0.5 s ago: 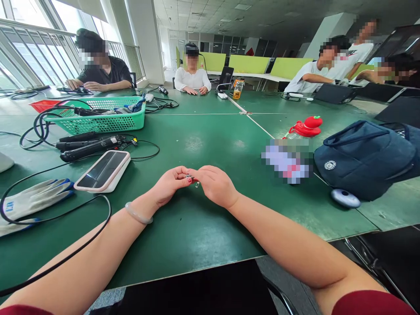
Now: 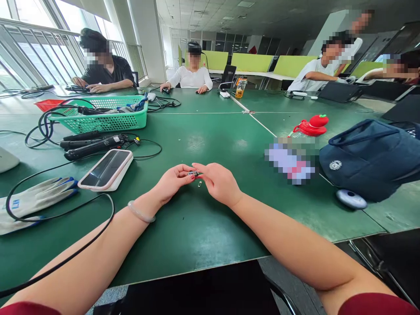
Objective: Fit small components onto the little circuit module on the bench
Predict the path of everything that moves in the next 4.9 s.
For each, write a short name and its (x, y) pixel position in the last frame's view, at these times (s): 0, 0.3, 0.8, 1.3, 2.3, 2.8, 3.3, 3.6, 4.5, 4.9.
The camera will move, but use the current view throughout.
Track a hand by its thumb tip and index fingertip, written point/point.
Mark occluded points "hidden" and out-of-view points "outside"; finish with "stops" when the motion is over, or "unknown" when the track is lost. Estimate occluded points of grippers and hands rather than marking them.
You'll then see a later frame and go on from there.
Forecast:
tiny silver-tipped component: (199, 184) (199, 184) hidden hidden (203, 180) (205, 176) (199, 176) hidden hidden hidden
right hand: (204, 174)/(191, 167) (203, 183)/(199, 180) (202, 183)/(203, 187) (199, 187)/(203, 188) (208, 178)/(207, 182) (209, 174)/(209, 179) (202, 176)/(200, 180) (200, 177)/(198, 180) (198, 177)/(197, 174) (192, 183)/(198, 182)

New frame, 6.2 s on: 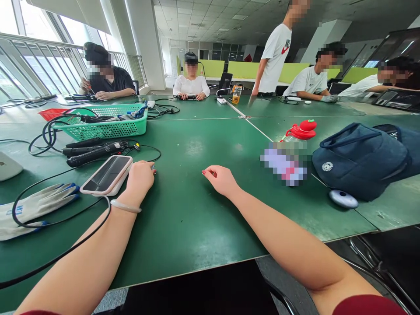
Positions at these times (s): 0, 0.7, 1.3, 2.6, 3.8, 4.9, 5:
left hand: (154, 169)/(154, 165) (190, 178)/(191, 182) (194, 177)/(192, 180) (191, 178)/(194, 177) (195, 183)/(196, 173) stops
right hand: (204, 170)/(207, 179) (197, 191)/(195, 181) (196, 189)/(195, 184) (198, 176)/(200, 180) (196, 178)/(195, 182) stops

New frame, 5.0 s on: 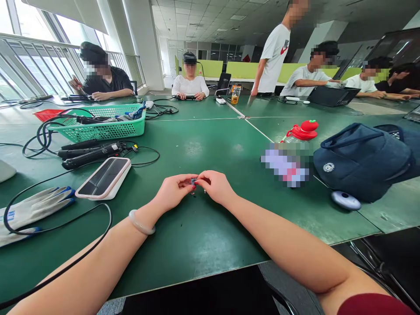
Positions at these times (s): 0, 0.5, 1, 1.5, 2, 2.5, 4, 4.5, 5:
left hand: (195, 187)/(199, 177) (195, 189)/(199, 175) (189, 183)/(194, 180) stops
right hand: (196, 181)/(197, 185) (194, 183)/(196, 187) (196, 192)/(194, 187) (193, 192)/(191, 187) (191, 193)/(192, 191) (190, 195)/(192, 191) (197, 189)/(196, 188) (199, 188)/(199, 190) (194, 190)/(196, 190)

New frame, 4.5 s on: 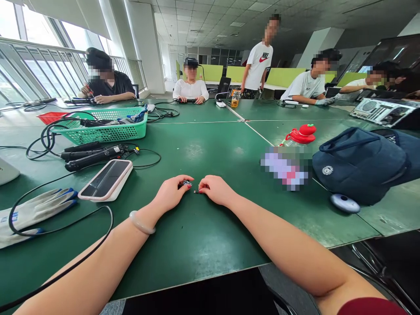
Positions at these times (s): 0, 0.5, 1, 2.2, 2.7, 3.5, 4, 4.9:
right hand: (200, 190)/(200, 192) (195, 192)/(197, 192) (197, 189)/(198, 191) (198, 184)/(192, 184) (197, 183)/(192, 183) (199, 181)/(193, 179) (198, 194)/(197, 192) (204, 188)/(200, 190)

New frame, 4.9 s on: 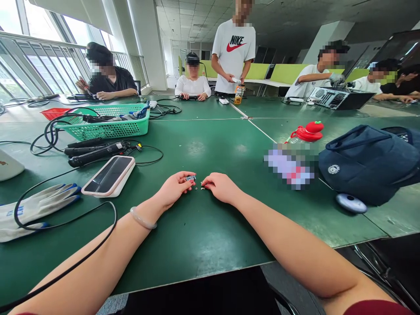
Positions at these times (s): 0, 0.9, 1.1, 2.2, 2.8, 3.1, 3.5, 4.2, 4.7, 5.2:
small circuit module: (190, 179) (194, 182) (196, 185) (192, 180) (195, 184) (193, 185) (193, 185) (195, 187) (195, 187) (195, 181)
left hand: (196, 183)/(196, 175) (199, 188)/(199, 181) (201, 191)/(200, 186) (195, 183)/(196, 178) (198, 188)/(199, 184) (199, 190)/(199, 189) (199, 191)/(199, 188) (201, 193)/(202, 189) (201, 192)/(201, 187) (199, 185)/(198, 178)
right hand: (206, 186)/(202, 187) (204, 185)/(204, 188) (201, 182)/(200, 185) (198, 186)/(199, 188) (201, 181)/(198, 184) (199, 184)/(196, 186) (198, 184)/(196, 187) (199, 186)/(199, 186) (199, 184)/(197, 186) (203, 187)/(200, 183)

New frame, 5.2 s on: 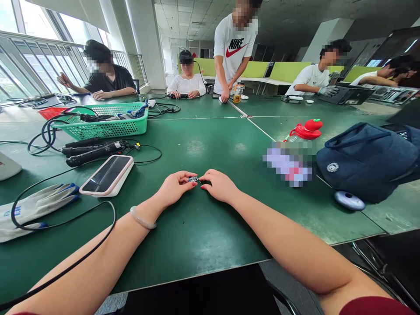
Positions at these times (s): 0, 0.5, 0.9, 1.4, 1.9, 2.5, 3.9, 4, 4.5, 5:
right hand: (202, 186)/(199, 181) (202, 184)/(202, 187) (207, 178)/(205, 183) (208, 178)/(202, 180) (208, 179)/(203, 180) (208, 180)/(202, 180) (210, 176)/(204, 176) (209, 175)/(206, 177) (206, 179)/(204, 181) (206, 184)/(203, 187)

